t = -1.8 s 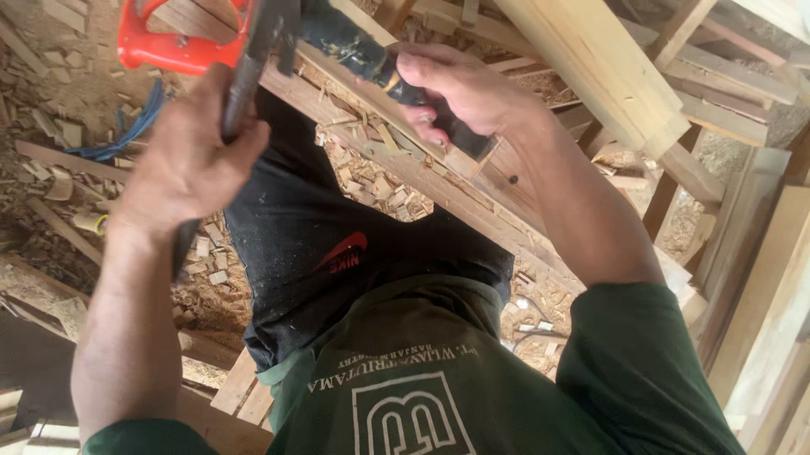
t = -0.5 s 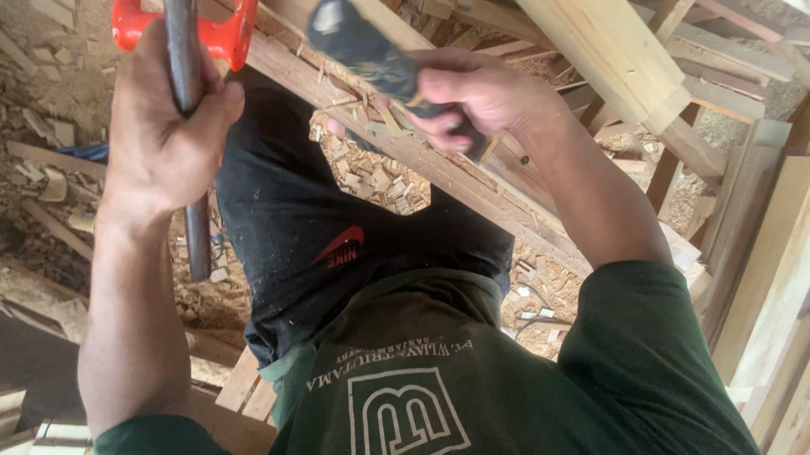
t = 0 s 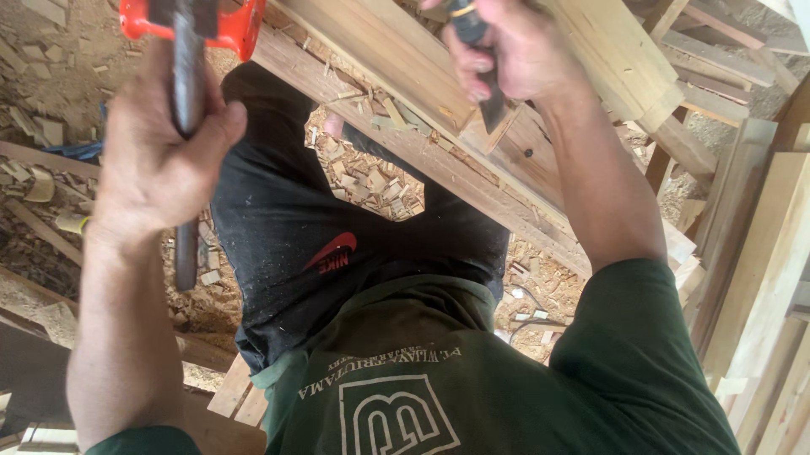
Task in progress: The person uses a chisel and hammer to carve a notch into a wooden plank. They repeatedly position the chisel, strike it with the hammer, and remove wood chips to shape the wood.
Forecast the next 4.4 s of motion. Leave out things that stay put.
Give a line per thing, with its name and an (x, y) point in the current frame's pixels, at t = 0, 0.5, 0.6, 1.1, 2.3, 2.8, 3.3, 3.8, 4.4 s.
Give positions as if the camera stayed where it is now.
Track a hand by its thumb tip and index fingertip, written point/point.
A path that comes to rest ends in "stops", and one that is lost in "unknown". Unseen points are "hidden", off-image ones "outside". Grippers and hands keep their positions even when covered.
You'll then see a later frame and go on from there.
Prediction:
metal claw hammer: (189, 95) (282, 79) (254, 65) (284, 65) (414, 179) (527, 191) (535, 194) (428, 182) (274, 198)
chisel with black taped handle: (473, 32) (432, 73) (445, 68) (462, 56) (590, 153) (641, 123) (604, 142) (522, 167) (331, 172)
tenoned wooden block with one grey face: (544, 167) (544, 167) (544, 167) (544, 167) (544, 167) (544, 167) (544, 167) (544, 167) (578, 206)
left hand: (226, 107)/(207, 94) (273, 83)/(268, 65) (266, 78)/(257, 74) (292, 81)/(297, 40) (383, 197)/(405, 164) (465, 195)/(516, 142) (468, 172)/(511, 133) (413, 205)/(410, 176) (301, 218)/(288, 212)
right hand: outside/(432, 22) (425, 54)/(399, 68) (462, 55)/(423, 64) (452, 35)/(420, 42) (532, 155)/(533, 163) (578, 107)/(571, 108) (553, 129)/(542, 132) (492, 176)/(466, 144) (557, 229)/(591, 172)

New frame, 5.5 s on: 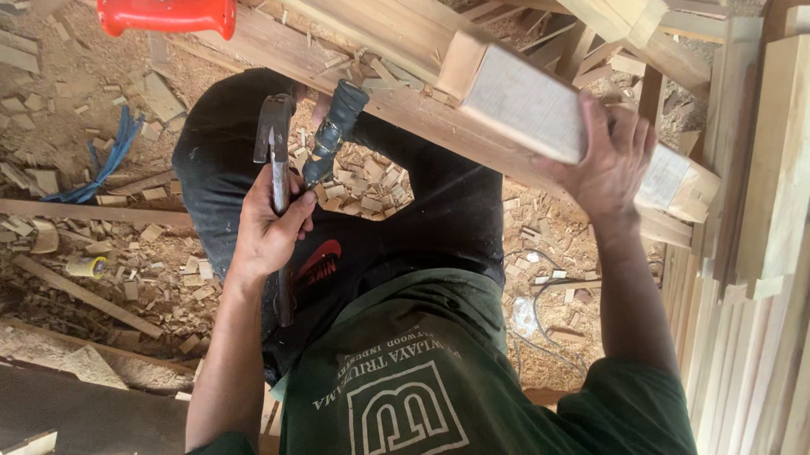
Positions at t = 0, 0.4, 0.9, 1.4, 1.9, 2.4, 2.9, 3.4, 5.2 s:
metal claw hammer: (278, 183) (303, 189) (373, 189) (287, 161) (149, 32) (228, 2) (260, 9) (245, 52) (205, 78)
chisel with black taped handle: (327, 142) (350, 147) (443, 119) (445, 57) outside outside outside hidden hidden
left hand: (310, 194)/(298, 193) (334, 199)/(320, 199) (388, 205)/(378, 182) (322, 171)/(308, 169) (194, 42)/(201, 52) outside (279, 23)/(272, 6) (279, 62)/(253, 61) (244, 92)/(233, 96)
right hand: (536, 159)/(589, 103) (513, 156)/(541, 114) (456, 125)/(425, 118) unknown

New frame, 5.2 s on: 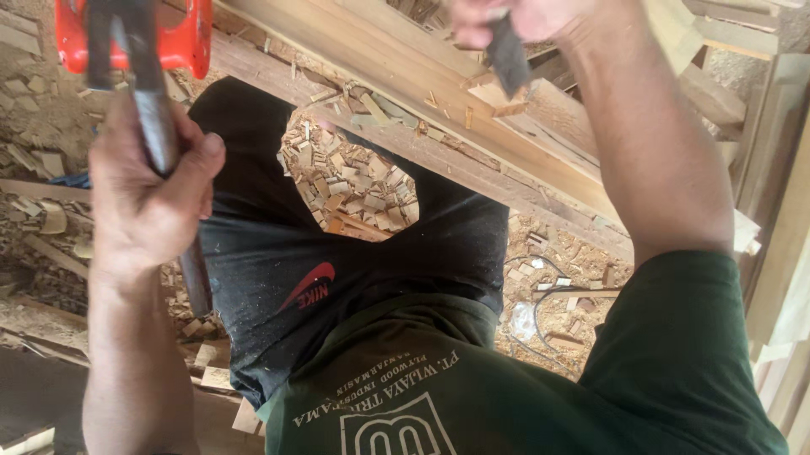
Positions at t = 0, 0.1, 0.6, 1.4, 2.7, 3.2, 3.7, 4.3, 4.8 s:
metal claw hammer: (154, 126) (131, 114) (211, 50) (210, 123) (460, 134) hidden hidden (482, 128) (231, 245)
chisel with black taped handle: hidden (485, 39) (480, 36) (489, 26) (668, 56) (659, 66) (694, 46) (616, 85) (277, 222)
tenoned wooden block with one grey face: (582, 145) (582, 145) (582, 145) (582, 145) (582, 145) (582, 145) (582, 145) (582, 145) (603, 194)
left hand: (204, 137)/(189, 145) (179, 126)/(168, 133) (197, 57)/(182, 43) (217, 13)/(219, 1) (479, 152)/(459, 121) (549, 111)/(528, 96) unknown

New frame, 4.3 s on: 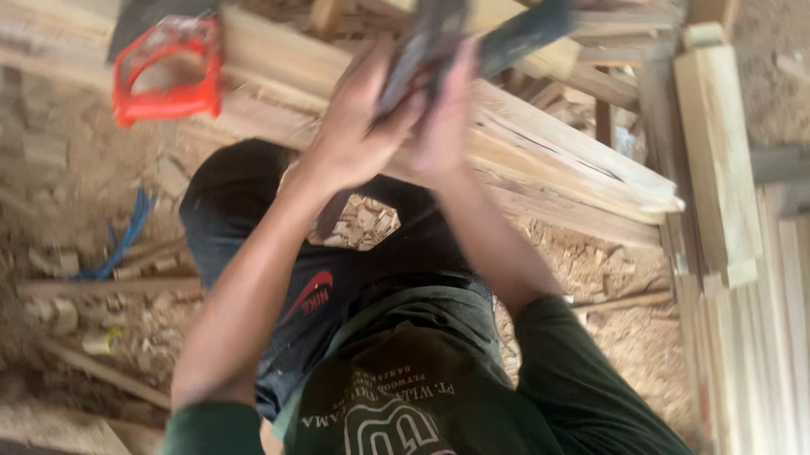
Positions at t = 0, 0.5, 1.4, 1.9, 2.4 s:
metal claw hammer: (408, 73) (241, 246) (196, 275) (179, 285) (164, 312)
chisel with black taped handle: (500, 48) (278, 225) (232, 266) (213, 261) (195, 279)
tenoned wooden block with one grey face: (570, 149) (582, 167) (569, 204) (669, 184) (778, 163)
left hand: (414, 96)/(405, 62) (269, 257)/(267, 248) (240, 297)/(226, 285) (223, 295)/(210, 283) (206, 319)/(188, 321)
right hand: (467, 64)/(432, 59) (506, 164)/(543, 117) (517, 219)/(548, 164) unknown

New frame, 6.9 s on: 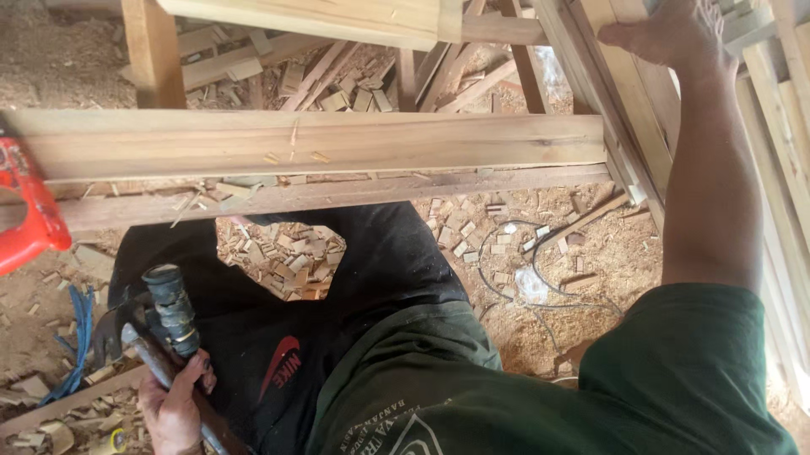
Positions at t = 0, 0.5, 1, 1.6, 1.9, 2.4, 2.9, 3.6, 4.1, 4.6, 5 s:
metal claw hammer: (154, 360) (161, 364) (158, 363) (164, 364) (161, 371) (161, 372) (206, 306) (104, 289) (63, 297) (36, 307) outside
chisel with black taped handle: (181, 331) (184, 325) (179, 323) (181, 323) (179, 330) (176, 330) (235, 260) hidden hidden (161, 36) (129, 37)
pale yellow tenoned wooden block: (310, 15) (310, 15) (326, 55) (343, 97) (369, 179) (392, 108) (361, 96) stops
left hand: (194, 360)/(191, 352) (199, 354)/(195, 347) (191, 351)/(186, 347) (195, 355)/(188, 355) (194, 359)/(186, 359) (192, 362)/(183, 361) (245, 312)/(218, 280) (159, 281)/(133, 294) (121, 281)/(95, 287) (96, 293)/(68, 295) outside
right hand: (605, 36)/outside (444, 9)/outside unknown

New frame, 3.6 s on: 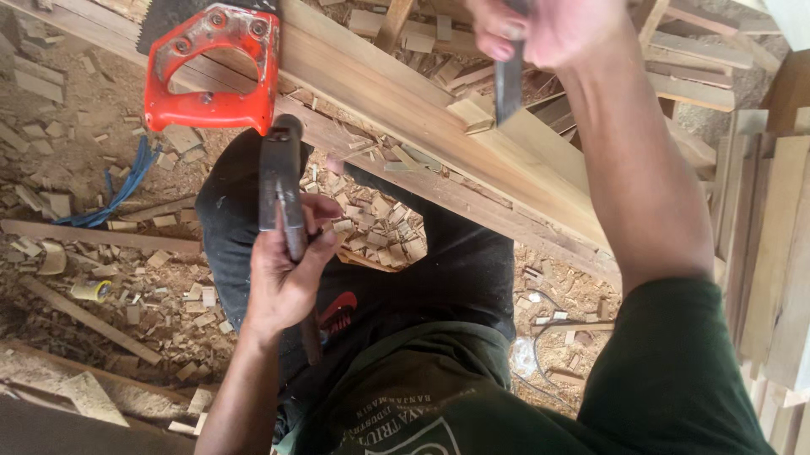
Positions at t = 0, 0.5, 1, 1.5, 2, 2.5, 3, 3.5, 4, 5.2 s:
metal claw hammer: (291, 221) (248, 205) (229, 205) (83, 153) (145, 135) (172, 136) (273, 42) (283, 138) (382, 120) (320, 223)
chisel with black taped handle: hidden hidden (465, 45) (454, 40) (461, 43) (491, 45) (444, 46) (410, 71) (467, 72) (361, 190)
pale yellow tenoned wooden block: (557, 164) (557, 164) (557, 164) (557, 164) (557, 164) (557, 164) (557, 164) (557, 164) (557, 164) (574, 179)
left hand: (332, 236)/(312, 239) (292, 214)/(276, 211) (271, 215)/(257, 209) (118, 57)/(113, 55) (163, 9)/(175, 47) (179, 8)/(194, 68) (265, 58)/(261, 42) (333, 163)/(324, 150) (416, 134)/(405, 108) (353, 229)/(337, 224)

